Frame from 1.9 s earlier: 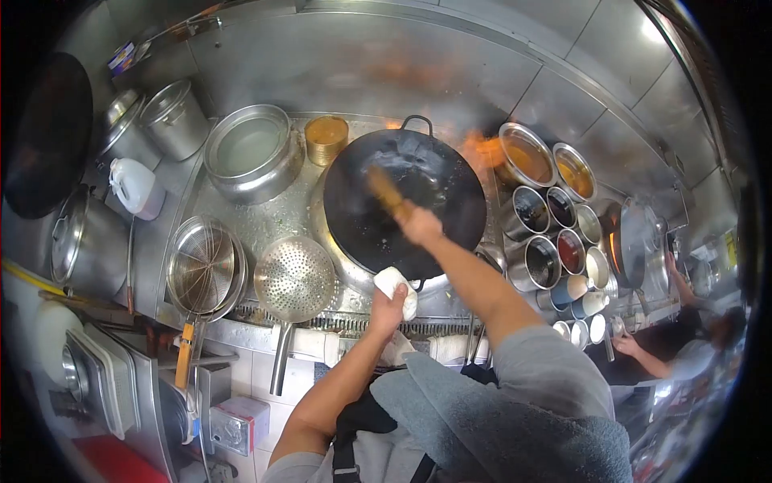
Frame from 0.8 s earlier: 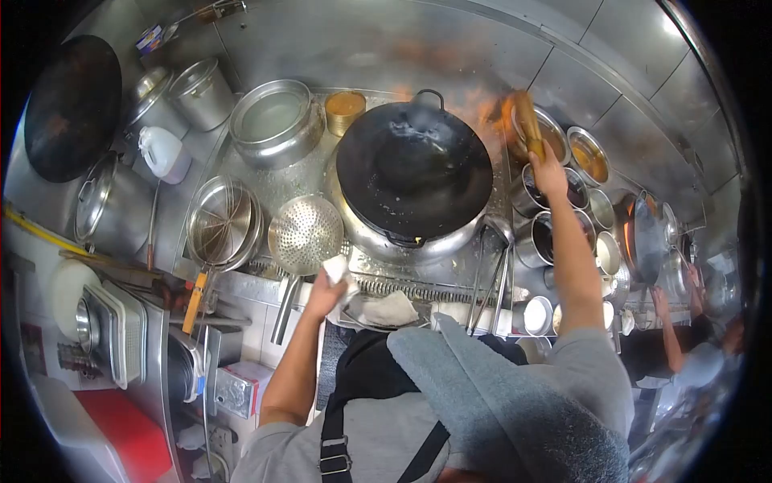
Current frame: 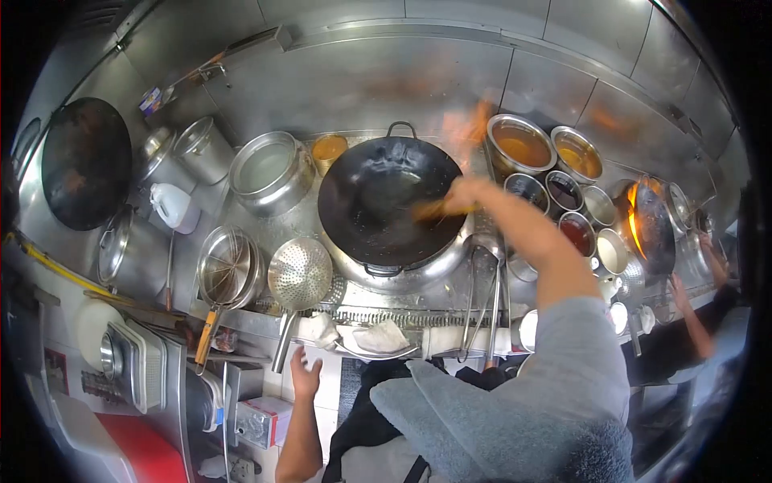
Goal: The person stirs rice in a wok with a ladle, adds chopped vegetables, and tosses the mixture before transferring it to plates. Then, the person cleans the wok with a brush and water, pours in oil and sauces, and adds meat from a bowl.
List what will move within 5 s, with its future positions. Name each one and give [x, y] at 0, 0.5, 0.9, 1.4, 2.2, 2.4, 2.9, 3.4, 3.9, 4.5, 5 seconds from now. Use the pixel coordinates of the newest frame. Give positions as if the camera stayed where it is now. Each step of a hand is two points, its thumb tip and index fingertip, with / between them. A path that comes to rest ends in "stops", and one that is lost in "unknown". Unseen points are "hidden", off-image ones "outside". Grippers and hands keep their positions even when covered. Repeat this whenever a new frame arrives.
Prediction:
bamboo wok brush: [442, 209] [482, 254] [454, 313] stops
left hand: [319, 359]/[300, 344] [232, 417]/[220, 411] [282, 309]/[285, 299] [398, 426]/[411, 426] [420, 405]/[428, 396] [439, 405]/[446, 391] [454, 373]/[458, 353] [453, 378]/[459, 353] [456, 372]/[459, 360] [431, 420]/[440, 418] [435, 418]/[441, 410]
right hand: [443, 204]/[449, 197] [483, 267]/[480, 259] [465, 352]/[476, 329] outside outside outside outside outside outside outside outside

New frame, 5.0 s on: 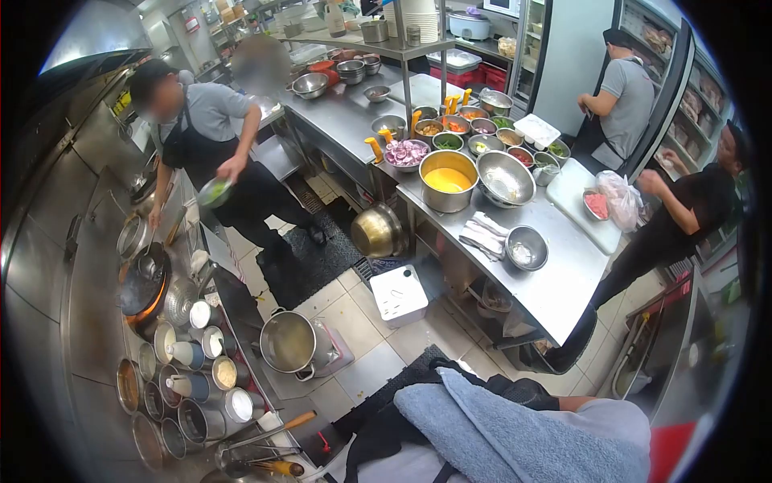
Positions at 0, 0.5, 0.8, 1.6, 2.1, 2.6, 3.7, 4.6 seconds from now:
left hand: [368, 423]/[363, 418] [368, 426]/[363, 422] [361, 434]/[357, 430] outside outside outside outside outside
right hand: [487, 393]/[488, 384] [485, 391]/[486, 382] [483, 388]/[483, 379] [383, 393]/[369, 396] outside outside outside [253, 470]/[262, 471]

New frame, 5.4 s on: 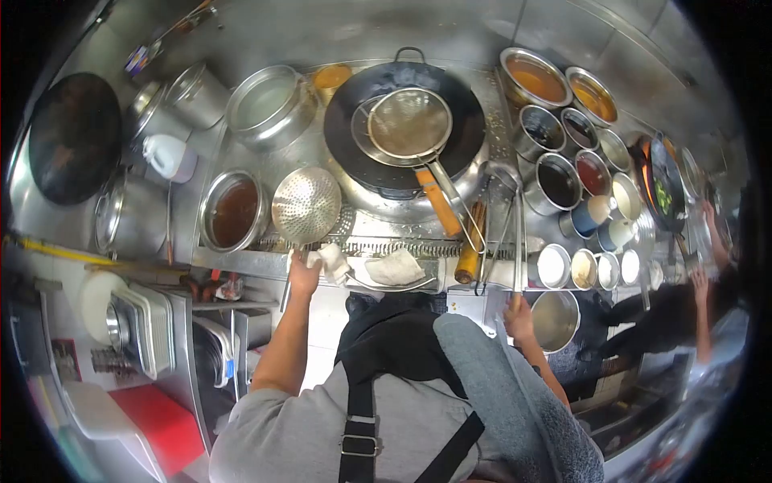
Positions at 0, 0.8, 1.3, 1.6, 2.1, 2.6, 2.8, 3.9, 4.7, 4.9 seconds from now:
small white cloth: [330, 262] [229, 272] [232, 249] [219, 248] [190, 209] [216, 120] [243, 88] [334, 2] [376, 28] [321, 27]
long steel ladle: [517, 223] [332, 152] [284, 178] [281, 194] [288, 189] [349, 163] [363, 158] [371, 144] [345, 214] [367, 218]
steel oil bowl: [233, 211] [233, 211] [232, 211] [226, 210] [227, 174] [276, 112] [299, 105] [340, 63] [371, 59] [353, 58]
left hand: [323, 257]/[306, 247] [231, 271]/[233, 260] [225, 243]/[228, 250] [219, 242]/[214, 244] [193, 202]/[192, 199] [224, 113]/[224, 110] [250, 84]/[245, 86] [332, 5]/[318, 0] [372, 39]/[375, 24] [324, 42]/[313, 24]
right hand: [506, 307]/[510, 299] [348, 242]/[348, 225] [302, 213]/[303, 201] [281, 225]/[282, 216] [281, 232]/[285, 223] [339, 212]/[346, 208] [361, 205]/[374, 207] [375, 187]/[384, 188] [405, 276]/[402, 259] [442, 286]/[436, 268]

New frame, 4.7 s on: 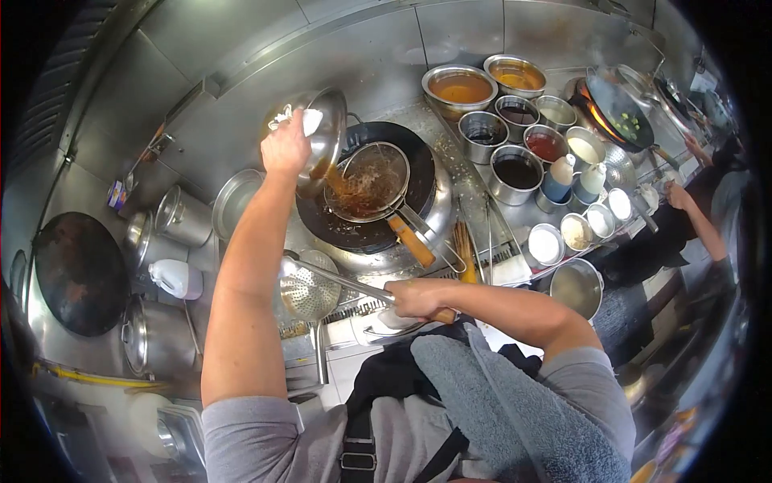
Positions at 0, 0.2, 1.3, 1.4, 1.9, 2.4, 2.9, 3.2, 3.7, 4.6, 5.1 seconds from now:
small white cloth: [298, 121] [258, 136] [264, 348] [273, 350] [340, 329] [341, 328] [337, 333] [345, 332] [343, 332] [321, 335] [308, 344]
long steel ladle: [338, 279] [353, 276] [485, 86] [481, 89] [455, 76] [381, 179] [416, 119] [467, 81] [467, 92] [387, 175] [400, 155]
steel oil bowl: [311, 142] [297, 147] [241, 313] stops
left hand: [300, 130]/[297, 116] [266, 147]/[252, 135] [255, 343]/[263, 340] [267, 344]/[272, 342] [345, 331]/[334, 323] [345, 331]/[329, 324] [341, 336]/[327, 335] [348, 332]/[332, 332] [346, 334]/[331, 332] [323, 340]/[312, 336] [310, 349]/[300, 342]
right hand: [401, 310]/[395, 298] [433, 305]/[425, 293] [488, 118]/[492, 113] [478, 114]/[479, 113] [462, 77]/[465, 78] [422, 176]/[424, 181] [466, 178]/[463, 146] [476, 111]/[475, 98] [475, 90]/[475, 91] [436, 172]/[432, 175] [471, 219]/[454, 183]

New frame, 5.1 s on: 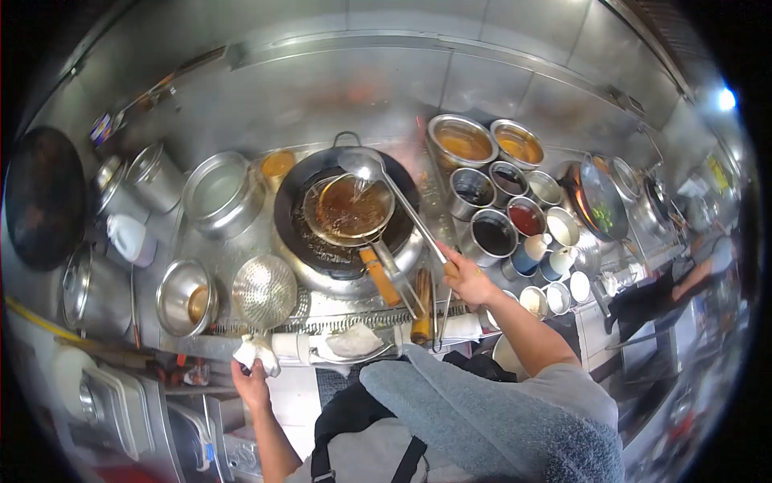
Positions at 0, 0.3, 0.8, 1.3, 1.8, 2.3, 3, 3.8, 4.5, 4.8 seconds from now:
small white cloth: [256, 354] [284, 343] stops
long steel ladle: [398, 196] [463, 144] [468, 152] [465, 135] [403, 195] [394, 218] [465, 152] [448, 132] [393, 225] [448, 228]
left hand: [257, 359]/[248, 350] [284, 345]/[272, 339] [277, 363]/[264, 356] [262, 403]/[251, 397] [236, 399]/[228, 387] [268, 435]/[271, 433] [304, 449]/[298, 443] [293, 436]/[289, 426] [301, 394]/[308, 391] [366, 333]/[372, 326]
right hand: [448, 276]/[440, 237] [472, 192]/[477, 168] [477, 151]/[479, 151] [474, 133]/[476, 134] [432, 208]/[427, 212] [443, 298]/[437, 261] [470, 176]/[472, 161] [469, 138]/[466, 141] [403, 308]/[405, 267] [446, 335]/[454, 296]

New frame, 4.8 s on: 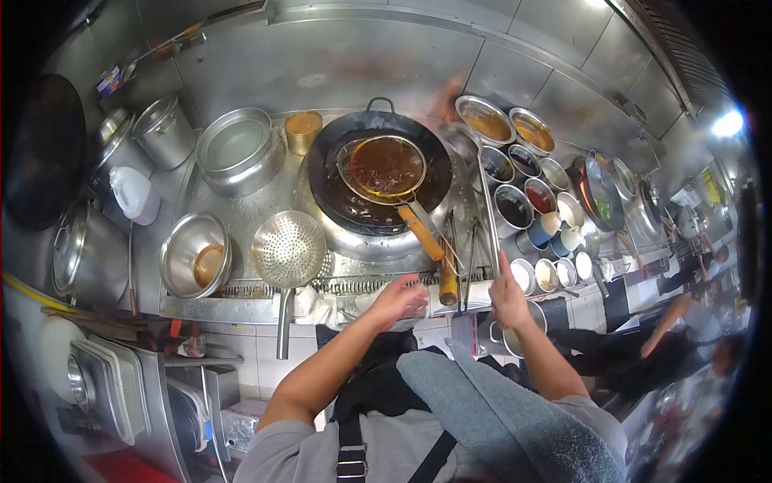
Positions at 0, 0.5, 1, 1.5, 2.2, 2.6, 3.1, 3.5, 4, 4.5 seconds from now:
wire skimmer with wooden handle: [378, 170] [378, 163] [380, 150] [314, 125] [246, 137] [298, 150] [359, 180] [370, 183] stops
fine mesh strainer with metal handle: [388, 167] [388, 167] [389, 143] [376, 106] [301, 128] [312, 139] [263, 140] [200, 259] stops
long steel ladle: [485, 193] [478, 247] [474, 237] [474, 237] [474, 237] [474, 237] [474, 237] [474, 237] [474, 237] [482, 254]
left hand: [419, 283]/[419, 278] [432, 218]/[434, 220] [431, 222]/[425, 220] [323, 237]/[315, 227] [253, 260]/[243, 239] [287, 255]/[288, 244] [320, 240]/[328, 239] [221, 299]/[239, 292] [151, 346]/[143, 341] [402, 182]/[405, 159]
right hand: [493, 286]/[503, 249] [490, 324]/[498, 295] [456, 219]/[448, 219] [429, 228]/[420, 217] [346, 254]/[340, 244] [347, 257]/[344, 253] [329, 242]/[322, 233] [250, 283]/[248, 288] [438, 283]/[434, 283] [491, 318]/[496, 309]

